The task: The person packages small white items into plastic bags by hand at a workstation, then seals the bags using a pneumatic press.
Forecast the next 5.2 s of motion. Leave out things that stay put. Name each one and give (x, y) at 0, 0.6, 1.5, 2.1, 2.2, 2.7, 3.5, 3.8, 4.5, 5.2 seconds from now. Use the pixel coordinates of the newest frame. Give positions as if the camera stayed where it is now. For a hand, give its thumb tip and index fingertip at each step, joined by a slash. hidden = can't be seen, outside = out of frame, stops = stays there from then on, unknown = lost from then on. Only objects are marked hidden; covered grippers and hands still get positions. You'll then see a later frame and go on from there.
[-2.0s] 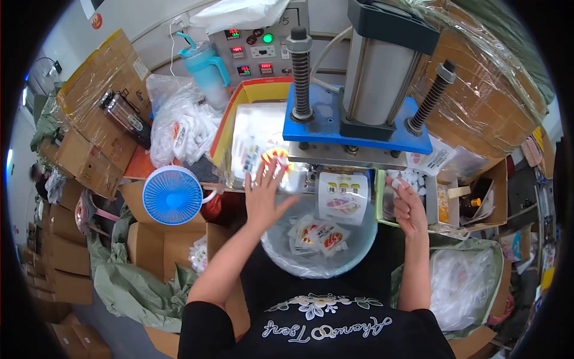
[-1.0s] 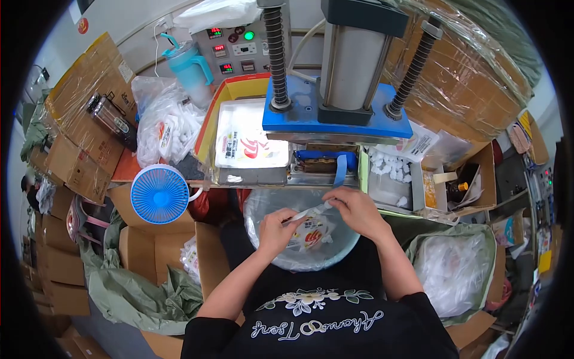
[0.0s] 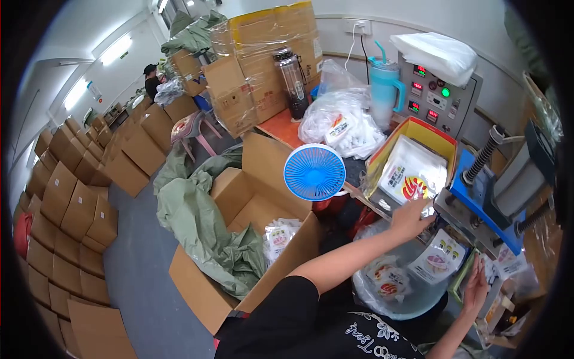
printed plastic pouch: (412, 186) (427, 254) (456, 265) (439, 255) (439, 255) (439, 255) hidden hidden hidden hidden
printed plastic pouch: hidden (410, 192) (410, 192) (407, 201) (406, 203) (410, 220) (419, 275) (437, 268) (381, 272) (381, 272)
printed plastic pouch: hidden hidden hidden hidden hidden (408, 187) (408, 187) (408, 187) (395, 210) (414, 273)
small white spout: hidden (475, 265) (457, 234) hidden hidden hidden hidden hidden hidden hidden
small white spout: hidden hidden hidden hidden hidden (479, 273) (443, 253) (457, 236) hidden hidden
small white spout: hidden hidden hidden hidden hidden hidden hidden (480, 274) (476, 266) (443, 255)
left hand: (434, 218)/(428, 201) (417, 258)/(419, 253) (444, 251)/(442, 253) (402, 238)/(412, 210) (396, 236)/(412, 213) (418, 237)/(416, 234) (425, 264)/(421, 265) (446, 247)/(444, 250) (407, 219)/(407, 217) (421, 270)/(415, 270)
right hand: (485, 269)/(482, 257) (475, 267)/(478, 257) (480, 272)/(486, 262) (486, 269)/(485, 269) (486, 270)/(485, 270) (477, 277)/(481, 271) (454, 260)/(459, 251) (489, 271)/(488, 262) (478, 270)/(480, 263) (452, 268)/(458, 256)

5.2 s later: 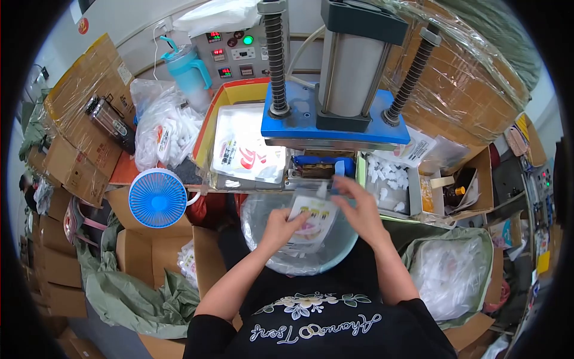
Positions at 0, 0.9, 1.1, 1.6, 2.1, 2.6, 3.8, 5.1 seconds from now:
printed plastic pouch: (310, 222) (322, 197) (322, 197) hidden hidden hidden hidden hidden
printed plastic pouch: (249, 158) (249, 170) (243, 171) (298, 212) (309, 224) (309, 231) (325, 198) hidden
printed plastic pouch: hidden hidden hidden (250, 150) (250, 150) (250, 150) (247, 151) (318, 215)
small white spout: hidden hidden hidden hidden hidden hidden (382, 177) (328, 177)
left hand: (308, 218)/(305, 221) (258, 205)/(254, 178) (251, 187)/(251, 175) (294, 220)/(293, 216) (304, 229)/(302, 229) (304, 230)/(302, 234) (273, 171)/(256, 154) (316, 202)/(317, 206)
right hand: (336, 199)/(334, 185) (374, 206)/(374, 199) (373, 194)/(374, 192) (382, 191)/(379, 180) (325, 195)/(329, 196) (320, 204)/(323, 198) (395, 176)/(388, 169) (355, 185)/(359, 170)

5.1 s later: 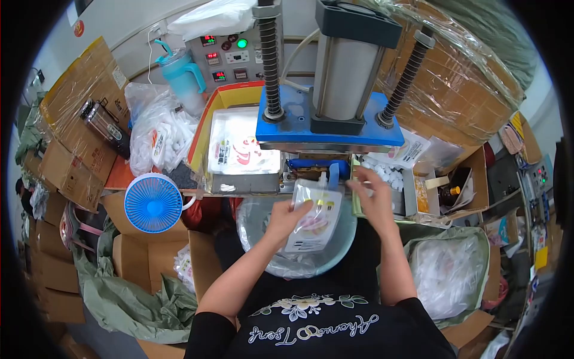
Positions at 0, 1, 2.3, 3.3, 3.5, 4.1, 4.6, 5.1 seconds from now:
printed plastic pouch: (313, 217) (290, 238) (290, 238) (290, 238) (290, 238) (290, 238) (290, 238) hidden
printed plastic pouch: (245, 154) (237, 154) (236, 158) (246, 156) (246, 156) (246, 185) (245, 177) (308, 228)
left hand: (311, 205)/(312, 209) (243, 161)/(241, 159) (233, 154)/(237, 157) (231, 121)/(214, 116) (232, 126)/(214, 116) (267, 214)/(254, 181) (245, 186)/(246, 181) (302, 232)/(301, 230)
right hand: (350, 188)/(354, 172) (365, 177)/(367, 165) (375, 182)/(372, 177) (370, 186)/(367, 180) (372, 185)/(370, 180) (378, 182)/(374, 176) (376, 181)/(374, 177) (332, 211)/(326, 205)

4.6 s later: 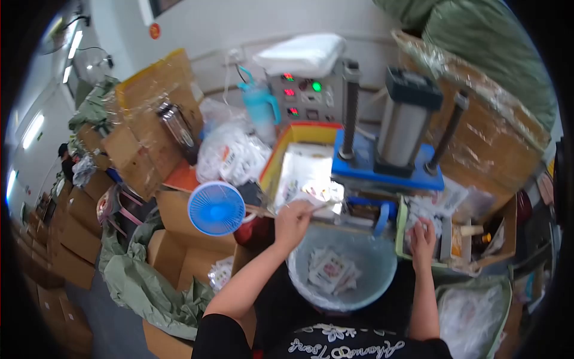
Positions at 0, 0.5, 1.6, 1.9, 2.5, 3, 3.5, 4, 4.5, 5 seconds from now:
printed plastic pouch: (311, 202) (349, 259) (364, 236) (331, 270) stops
left hand: (310, 210)/(311, 206) (348, 260)/(347, 258) (345, 224)/(342, 229) (189, 288)/(269, 302) outside outside outside (130, 357)/outside (146, 349)/outside (296, 342)/(349, 327)
right hand: (419, 223)/(417, 220) (378, 242)/(374, 237) (429, 227)/(422, 219) (426, 225)/(421, 216) stops

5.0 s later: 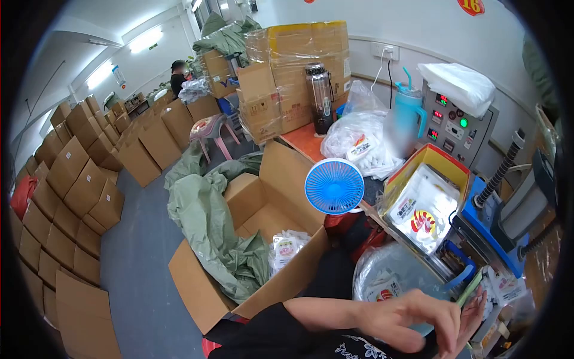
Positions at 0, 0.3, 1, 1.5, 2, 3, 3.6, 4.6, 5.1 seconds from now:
left hand: (425, 352)/(453, 351) outside (355, 218)/(359, 214) (352, 325)/(358, 324) (348, 333)/(352, 334) (361, 213)/(367, 210) (357, 213)/(362, 209) (357, 220)/(361, 216) (358, 217)/(361, 215)

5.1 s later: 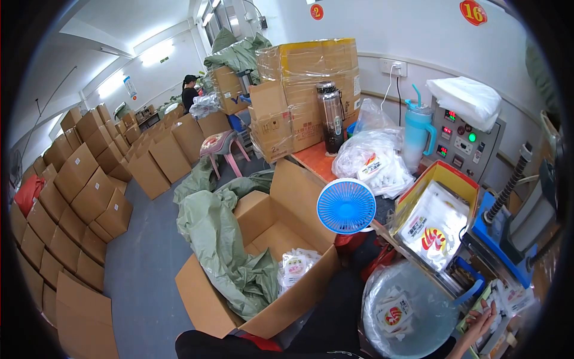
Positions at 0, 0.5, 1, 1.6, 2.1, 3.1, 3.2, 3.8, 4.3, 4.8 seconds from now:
printed plastic pouch: (430, 238) (430, 238) (431, 246) (430, 313) (428, 311) (432, 311) (433, 315) (449, 305) (454, 299) (454, 299)
printed plastic pouch: hidden hidden hidden (440, 240) (440, 240) (440, 240) (440, 240) (440, 240) (440, 239) (449, 281)
small white spout: hidden hidden hidden (471, 304) (455, 300) (456, 311) (454, 313) (474, 274) hidden hidden
left hand: (368, 236)/(372, 234) (419, 282)/(427, 262) (420, 259)/(429, 249) (427, 309)/(426, 310) (418, 314)/(420, 311) (423, 309)/(423, 309) (423, 311)/(423, 311) (454, 292)/(451, 298) (439, 269)/(443, 244) (436, 294)/(433, 293)
right hand: (491, 309)/(495, 301) (489, 312)/(493, 304) (489, 307)/(492, 300) (469, 306)/(474, 299) (455, 303)/(457, 297) (462, 308)/(461, 305) (458, 308)/(456, 306) (484, 311)/(489, 303) (481, 314)/(488, 308) (482, 307)/(486, 304)

